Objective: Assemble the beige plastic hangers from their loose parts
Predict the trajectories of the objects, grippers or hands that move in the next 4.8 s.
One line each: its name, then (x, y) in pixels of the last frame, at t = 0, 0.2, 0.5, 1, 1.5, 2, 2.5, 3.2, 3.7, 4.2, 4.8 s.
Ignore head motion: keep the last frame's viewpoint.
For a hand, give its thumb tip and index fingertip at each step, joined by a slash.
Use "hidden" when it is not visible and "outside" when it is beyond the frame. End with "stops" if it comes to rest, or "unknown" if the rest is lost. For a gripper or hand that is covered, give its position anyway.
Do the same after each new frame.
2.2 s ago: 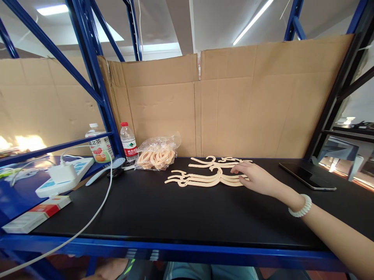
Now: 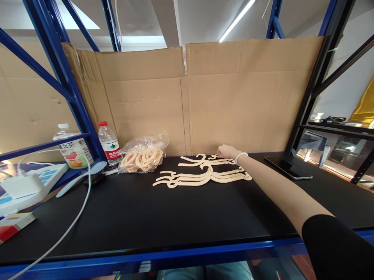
beige hanger end piece: (215, 156) (215, 156) (215, 144) (201, 146) (187, 144) (173, 149) (170, 154) (167, 158) (167, 174) (177, 176) (180, 176)
beige plastic hanger body: (206, 163) (206, 163) (206, 163) (206, 162) (206, 162) (206, 162) (205, 156) (226, 148) (232, 162) (231, 175) (231, 179)
right hand: (217, 157)/(219, 157) (217, 156)/(219, 157) (216, 146)/(216, 148) (202, 147)/(201, 151) (197, 145)/(194, 148) (215, 163)/(214, 165) (214, 159)/(215, 160) (227, 160)/(230, 161) (232, 164)/(232, 170) (228, 180)/(223, 181) (227, 185)/(225, 191)

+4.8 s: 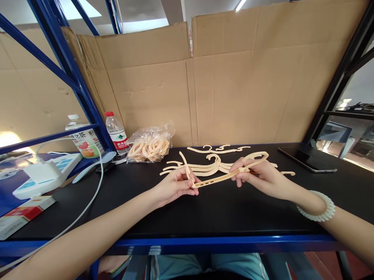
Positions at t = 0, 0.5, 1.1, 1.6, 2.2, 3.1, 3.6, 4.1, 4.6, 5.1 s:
beige hanger end piece: (186, 166) (179, 165) (173, 169) (170, 166) (177, 170) (175, 173) (172, 173) (170, 173) (173, 168) (175, 168)
beige plastic hanger body: (241, 170) (235, 173) (239, 162) (225, 163) (227, 162) (221, 167) (220, 168) (221, 166) (223, 163) (223, 163)
left hand: (197, 184)/(192, 181) (196, 177)/(188, 178) (197, 174)/(190, 173) (188, 166)/(186, 169) (185, 166)/(186, 177) (208, 201)/(209, 186) (203, 192)/(201, 182) (203, 175)/(202, 163) (204, 169)/(203, 158) (209, 179)/(216, 168)
right hand: (237, 175)/(234, 182) (233, 177)/(234, 189) (233, 164)/(235, 170) (230, 169)/(230, 169) (231, 164)/(232, 166) (227, 171)/(235, 177) (223, 172)/(223, 169) (225, 172)/(225, 159) (225, 168)/(225, 155) (229, 164)/(225, 158)

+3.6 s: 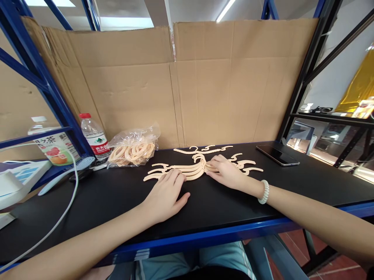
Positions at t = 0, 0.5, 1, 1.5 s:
left hand: (188, 192)/(187, 183) (188, 175)/(188, 164) (190, 170)/(189, 160) (194, 179)/(200, 168)
right hand: (207, 171)/(207, 169) (209, 172)/(210, 159) (210, 168)/(210, 155) (212, 163)/(210, 158)

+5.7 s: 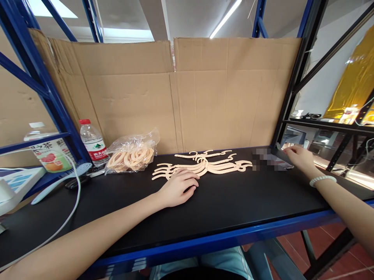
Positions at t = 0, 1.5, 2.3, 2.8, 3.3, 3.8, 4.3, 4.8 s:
beige hanger end piece: (207, 152) (206, 151) (173, 156) (165, 158) (161, 156) (166, 159) (166, 166) (165, 168)
beige plastic hanger body: (197, 156) (197, 156) (197, 156) (197, 157) (200, 146) (205, 162) (209, 159) (212, 157)
left hand: (195, 187)/(199, 189) (194, 188)/(198, 191) (183, 161)/(181, 163) (170, 158)/(169, 161) (179, 163)/(175, 160) (182, 166)/(178, 163) (181, 172)/(180, 168) (182, 170)/(182, 167)

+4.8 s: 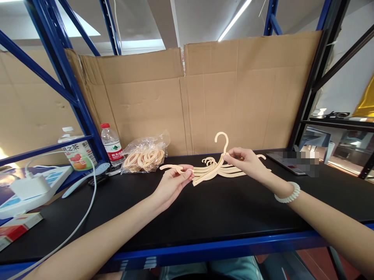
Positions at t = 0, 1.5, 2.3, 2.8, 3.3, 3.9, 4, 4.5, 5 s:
beige hanger end piece: (177, 169) (178, 164) (179, 165) (177, 168) (173, 169) (177, 165) (177, 171) (166, 186) (170, 182)
beige plastic hanger body: (223, 159) (227, 164) (227, 165) (227, 167) (226, 161) (226, 157) (222, 162) (218, 172) (217, 175)
left hand: (192, 172)/(192, 168) (191, 172)/(187, 173) (193, 177)/(187, 176) (193, 176)/(185, 175) (190, 171)/(185, 172) (201, 192)/(205, 195) (200, 191)/(206, 191) (191, 185)/(191, 186) (196, 186)/(200, 180)
right hand: (224, 156)/(226, 162) (225, 167)/(224, 169) (225, 169)/(223, 173) (224, 170)/(224, 177) (221, 164)/(223, 165) (223, 159)/(223, 159) (220, 162)/(220, 163) (218, 178)/(215, 166) (219, 175)/(215, 165)

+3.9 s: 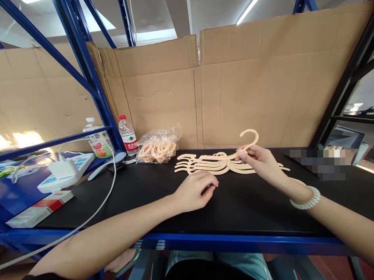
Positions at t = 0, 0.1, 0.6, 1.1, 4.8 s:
beige hanger end piece: (190, 157) (190, 163) (178, 176) (182, 173) (184, 169)
beige plastic hanger body: (241, 152) (236, 156) (231, 167) stops
left hand: (214, 185)/(217, 188) (212, 184)/(219, 184) (202, 178)/(202, 179) (207, 179)/(211, 174) (207, 182)/(214, 176)
right hand: (238, 153)/(238, 153) (235, 157)/(234, 158) (230, 173)/(227, 161) (231, 170)/(228, 160) unknown

